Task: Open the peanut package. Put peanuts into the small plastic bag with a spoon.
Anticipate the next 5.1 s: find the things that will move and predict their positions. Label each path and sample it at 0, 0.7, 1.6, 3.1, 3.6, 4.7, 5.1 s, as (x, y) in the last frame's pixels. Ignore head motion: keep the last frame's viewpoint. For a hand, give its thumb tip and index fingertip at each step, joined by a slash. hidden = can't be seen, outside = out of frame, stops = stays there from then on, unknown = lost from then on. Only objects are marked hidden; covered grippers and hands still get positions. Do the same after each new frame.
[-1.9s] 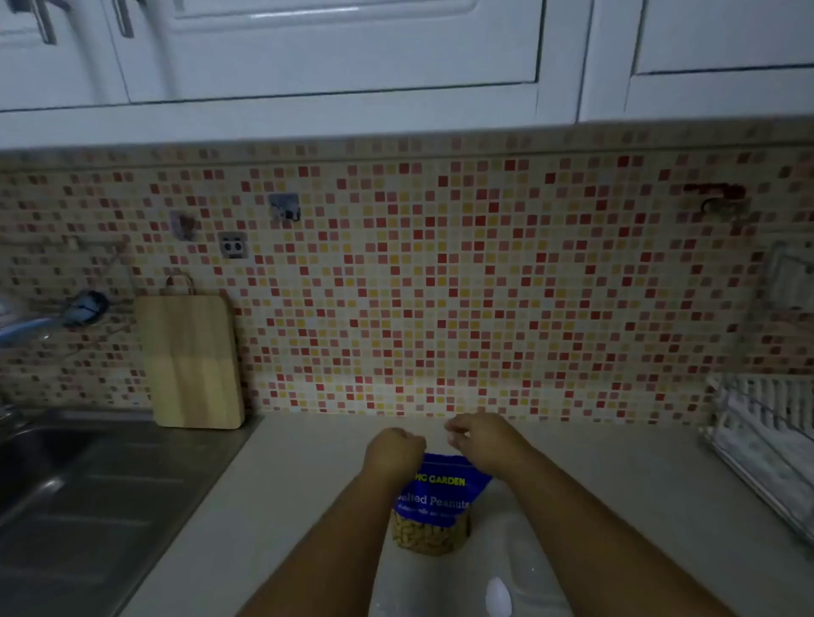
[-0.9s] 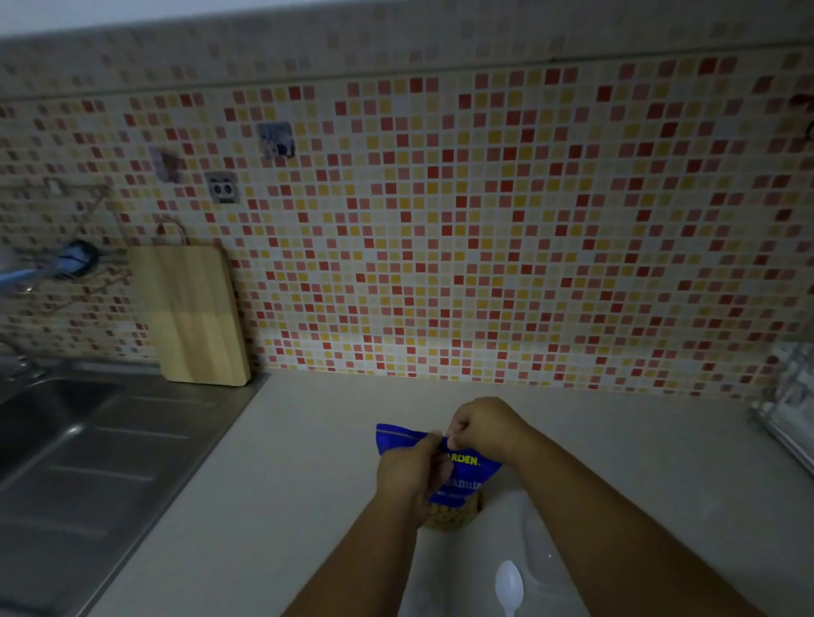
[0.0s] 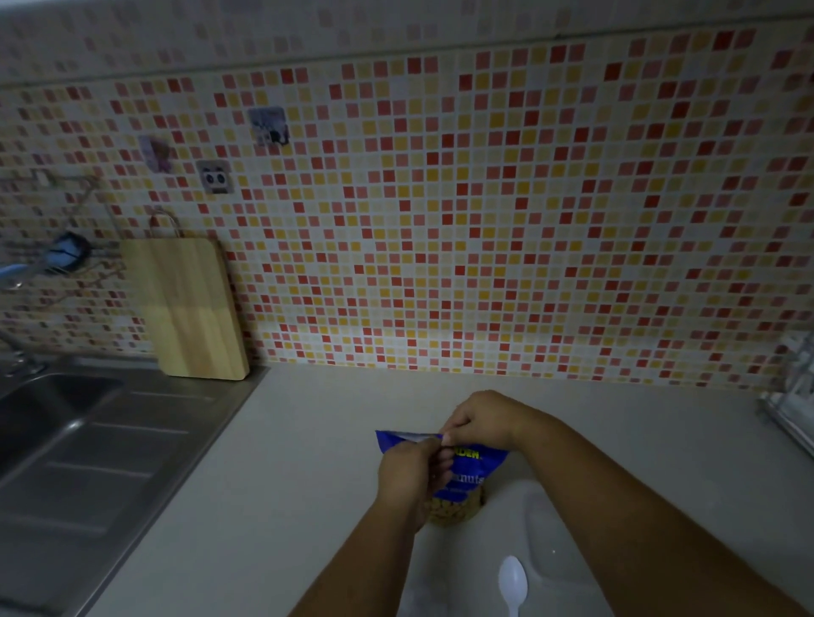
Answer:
blue peanut package: (455, 478) (460, 472) (459, 459) (438, 440) (452, 466) stops
white plastic spoon: (513, 594) (513, 594) (513, 594) (550, 515) (465, 427) (478, 436) (478, 436)
left hand: (439, 444)/(451, 446) (431, 461)/(441, 466) (447, 450)/(451, 480) (494, 460)/(504, 489) (404, 414)/(410, 403) (405, 574)/(412, 577) (401, 574)/(414, 574)
right hand: (443, 435)/(439, 435) (454, 422)/(453, 421) (451, 401)/(453, 383) (579, 559)/(579, 569) (489, 417)/(485, 409) (425, 604)/(431, 575) outside/(443, 608)

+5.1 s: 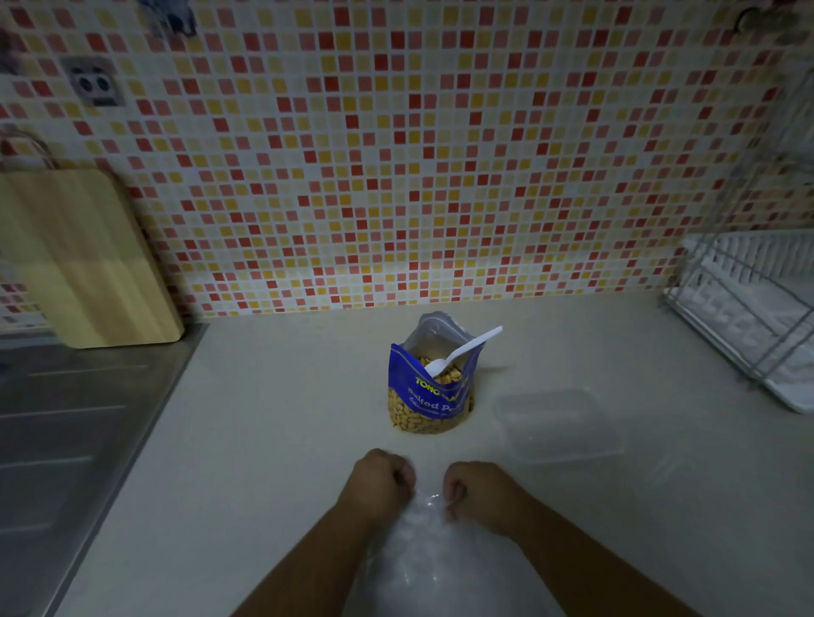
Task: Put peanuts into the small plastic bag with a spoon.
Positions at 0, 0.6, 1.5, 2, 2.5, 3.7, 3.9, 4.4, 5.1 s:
white plastic spoon: (463, 350) (463, 350) (459, 354) (456, 356) (443, 356) (471, 340) (477, 322) (458, 312) (449, 353)
small clear plastic bag: (430, 519) (465, 476) (438, 348) (408, 348) (408, 352) (402, 342) (408, 340) (431, 335) (407, 335)
left hand: (402, 487)/(413, 484) (473, 479)/(457, 474) (471, 356)/(452, 305) (438, 358)/(418, 317) (429, 371)/(425, 336) (426, 353)/(408, 316) (431, 350)/(412, 312) (455, 343)/(436, 311) (432, 340)/(409, 316)
right hand: (446, 520)/(448, 503) (467, 436)/(475, 450) (452, 326)/(455, 347) (465, 337)/(477, 343) (462, 339)/(454, 333) (515, 341)/(516, 338) (524, 324)/(523, 327) (488, 278)/(475, 289) (466, 384)/(469, 366)

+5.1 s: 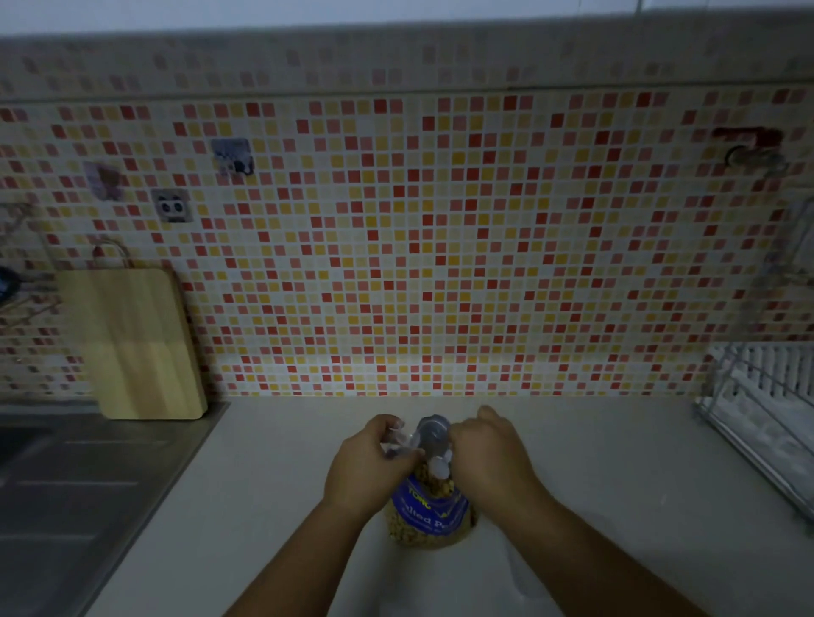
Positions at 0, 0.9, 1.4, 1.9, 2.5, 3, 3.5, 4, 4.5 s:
white plastic spoon: (443, 463) (470, 443) (470, 425) (409, 399) (536, 381) (537, 506) (573, 565) (530, 613) outside
small clear plastic bag: (399, 441) (393, 436) (410, 435) (411, 421) (426, 442) (480, 489) (497, 543) outside outside
left hand: (423, 449)/(404, 422) (416, 444)/(399, 411) (434, 443)/(418, 404) (430, 414)/(409, 385) (445, 411)/(429, 392) (463, 437)/(472, 439) (475, 491)/(483, 498) outside (465, 608)/(461, 604)
right hand: (457, 501)/(460, 481) (517, 452)/(520, 448) (515, 426)/(515, 429) (411, 355)/(395, 347) (510, 305)/(489, 314) (480, 472)/(474, 461) (511, 496)/(509, 508) (521, 616)/outside (514, 611)/(529, 613)

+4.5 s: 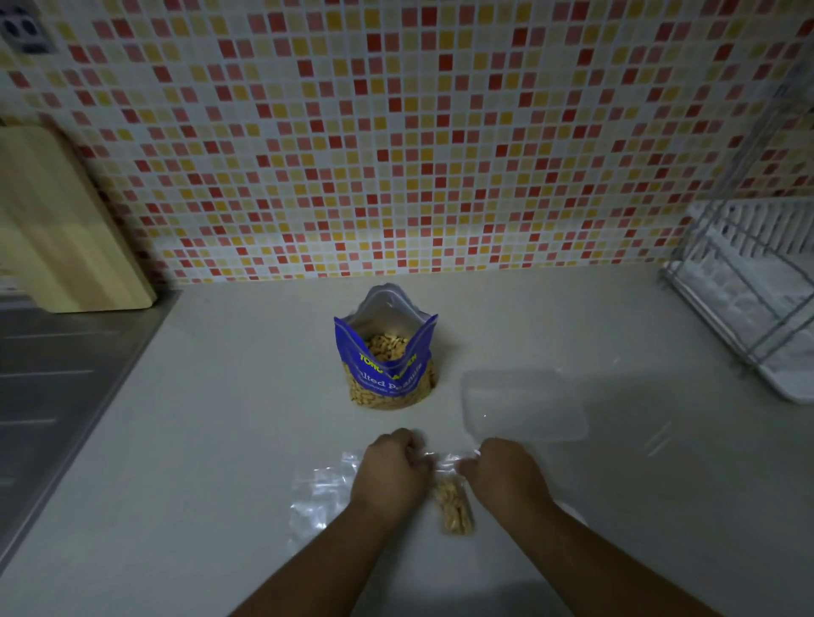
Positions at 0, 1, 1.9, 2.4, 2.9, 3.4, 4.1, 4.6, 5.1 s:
white plastic spoon: (567, 509) (430, 307) (453, 366) (428, 287) (486, 356) (405, 310) (389, 326) (381, 335) (401, 326)
small clear plastic bag: (453, 497) (436, 467) stops
small clear plastic bag: hidden (362, 441) (352, 332) (366, 315) (362, 308) (344, 311) (340, 333) stops
left hand: (419, 452)/(416, 449) (336, 433)/(343, 440) (370, 316)/(346, 318) (405, 349)/(392, 264) (393, 334)/(373, 289) (374, 332)/(354, 299) (368, 357)/(354, 318) (368, 357)/(357, 313) (374, 352)/(359, 315)
right hand: (465, 451)/(479, 452) (454, 217)/(420, 242) (372, 288)/(371, 293) (395, 306)/(390, 301) (412, 246)/(399, 268) (401, 249)/(383, 264) (376, 317)/(381, 322) (373, 317)/(389, 320) (419, 297)/(409, 320)

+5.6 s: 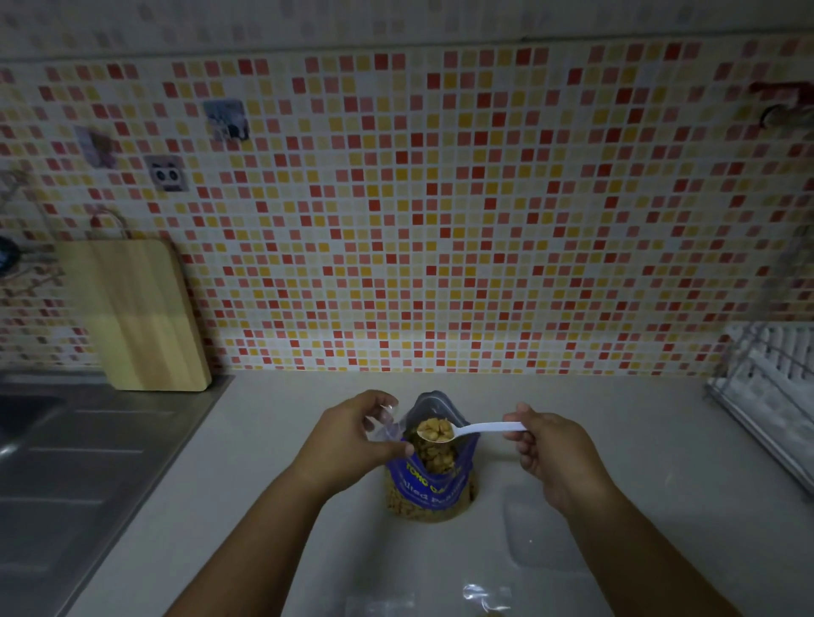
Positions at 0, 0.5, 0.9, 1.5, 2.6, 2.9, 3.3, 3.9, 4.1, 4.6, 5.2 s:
white plastic spoon: (472, 429) (479, 409) (465, 393) (478, 368) (470, 430) (486, 395) (473, 385) (479, 338) (456, 422) (458, 437) (458, 437)
small clear plastic bag: (387, 422) (417, 420) (439, 416) (395, 398) (380, 419) (404, 419) (430, 416) (402, 395) (388, 401) (399, 433) (448, 501)
left hand: (413, 446)/(399, 402) (441, 445)/(422, 394) (464, 436)/(442, 397) (429, 408)/(407, 379) (412, 424)/(394, 393) (431, 433)/(412, 393) (454, 427)/(434, 387) (436, 397)/(410, 368) (421, 396)/(395, 370) (430, 401)/(402, 380) (467, 429)/(453, 412)
right hand: (518, 408)/(502, 421) (526, 385)/(508, 398) (476, 352)/(471, 379) (491, 318)/(487, 338) (516, 417)/(504, 428) (536, 381)/(525, 390) (506, 351)/(493, 371) (505, 289)/(496, 313) (474, 382)/(468, 393) (470, 403)/(470, 387) (444, 458)/(449, 447)

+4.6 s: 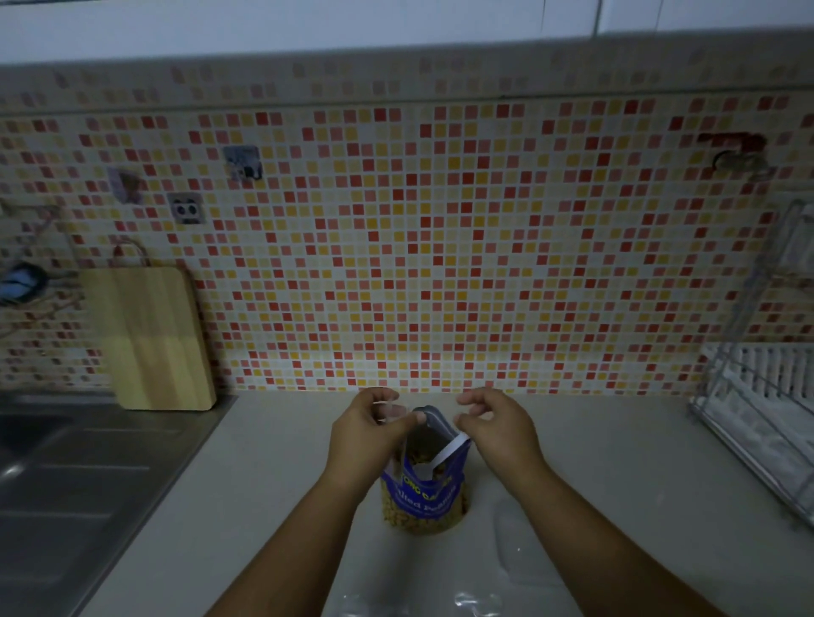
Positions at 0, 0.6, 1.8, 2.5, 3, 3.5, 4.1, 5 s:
small clear plastic bag: (392, 433) (430, 501) outside outside stops
small clear plastic bag: hidden hidden hidden outside outside outside (409, 565) (423, 450)
left hand: (421, 410)/(397, 392) (453, 433)/(441, 420) (432, 607)/(435, 610) (370, 604)/(382, 586) (385, 611)/(372, 587) (378, 594)/(382, 587) (399, 555)/(395, 554) (453, 482)/(439, 412)
right hand: (459, 414)/(458, 399) (434, 461)/(438, 453) outside outside/(470, 608) outside/(441, 593) (423, 612)/(418, 602) (422, 545)/(418, 556) (437, 448)/(442, 461)

